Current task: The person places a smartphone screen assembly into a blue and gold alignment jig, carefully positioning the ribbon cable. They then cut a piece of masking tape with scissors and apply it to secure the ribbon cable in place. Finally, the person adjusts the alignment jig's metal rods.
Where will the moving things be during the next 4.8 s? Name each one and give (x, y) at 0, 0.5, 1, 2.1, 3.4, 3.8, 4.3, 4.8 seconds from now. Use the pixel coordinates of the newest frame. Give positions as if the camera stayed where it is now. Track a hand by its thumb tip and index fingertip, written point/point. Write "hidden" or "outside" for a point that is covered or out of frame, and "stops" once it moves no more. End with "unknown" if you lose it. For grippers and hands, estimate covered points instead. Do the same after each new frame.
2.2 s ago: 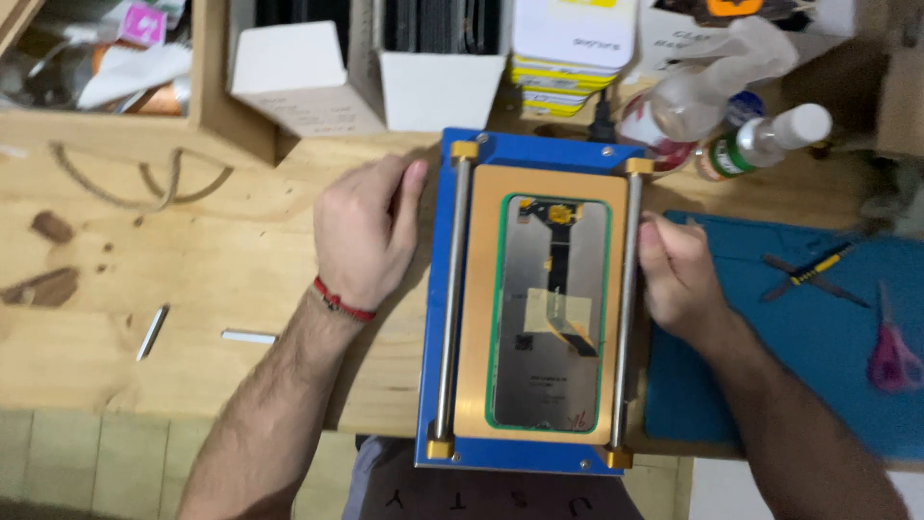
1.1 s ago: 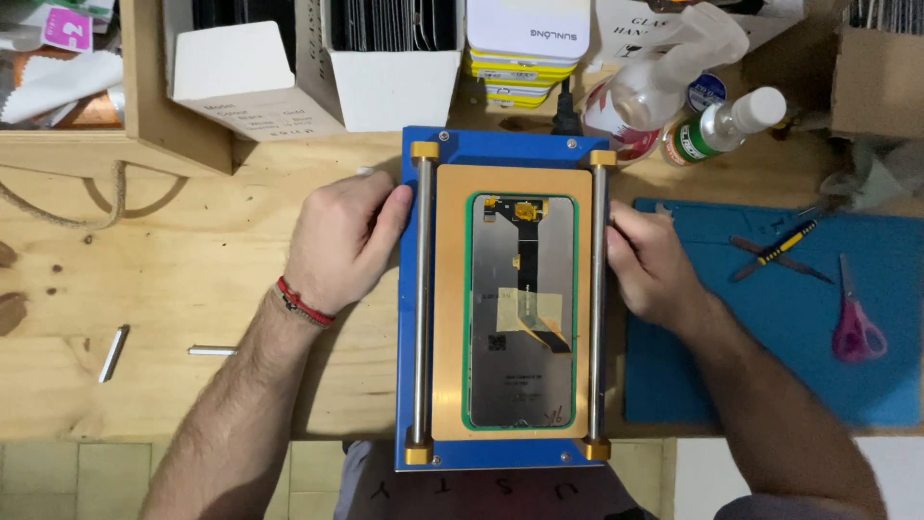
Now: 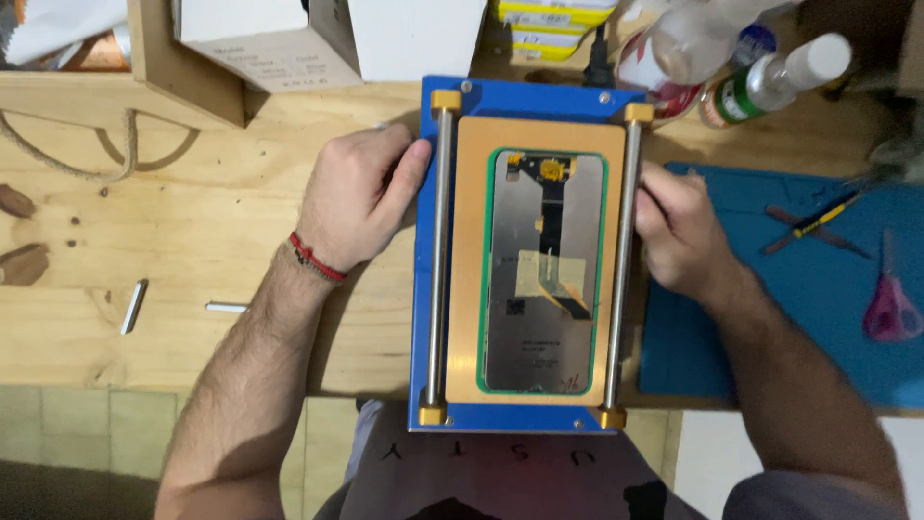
left hand: (423, 143)/(404, 180) (423, 143)/(406, 179) (424, 146)/(407, 180) (423, 149)/(391, 182) (402, 208)/(405, 158) (491, 392)/(532, 225) (480, 406)/(531, 231) (464, 458)/(518, 368)
right hand: (629, 183)/(627, 224) (631, 180)/(624, 222) (633, 182)/(620, 224) (627, 193)/(624, 217) (706, 233)/(674, 190) (652, 359)/(577, 215) (650, 368)/(578, 217) (658, 474)/(570, 356)

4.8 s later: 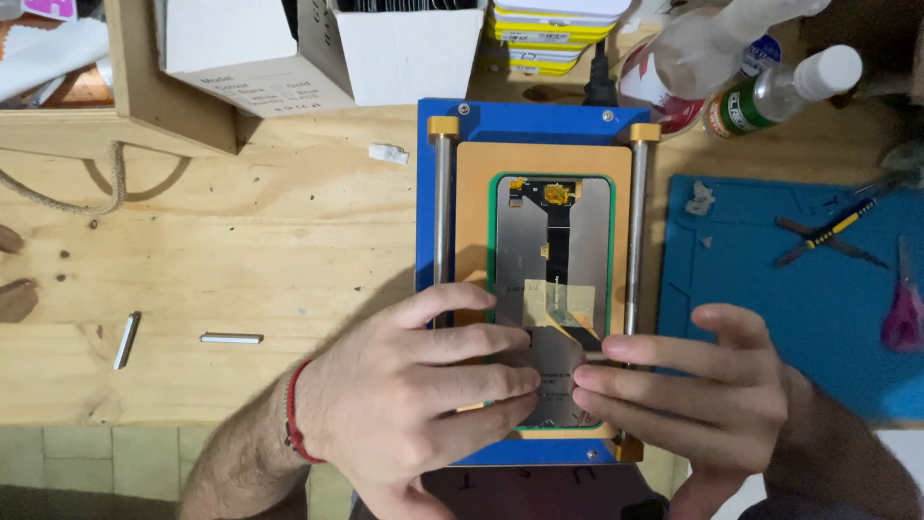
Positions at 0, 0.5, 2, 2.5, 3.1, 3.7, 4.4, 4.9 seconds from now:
left hand: outside/(525, 414) (480, 509)/(509, 410) (413, 170)/(412, 208) stops
right hand: outside/(580, 397) outside/(576, 396) (650, 212)/(636, 261) (654, 207)/(630, 257) (652, 204)/(643, 268) (653, 204)/(644, 266) (652, 203)/(632, 260) (654, 206)/(624, 258)

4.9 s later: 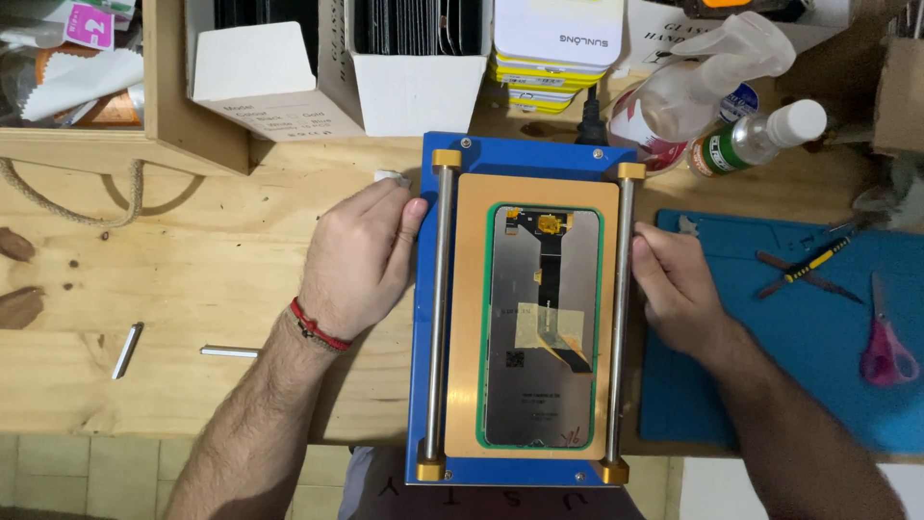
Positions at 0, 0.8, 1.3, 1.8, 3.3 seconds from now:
right hand: (639, 235)/(612, 284) (641, 237)/(610, 280) (641, 237)/(613, 284) (641, 235)/(616, 290) (784, 140)/(803, 96)

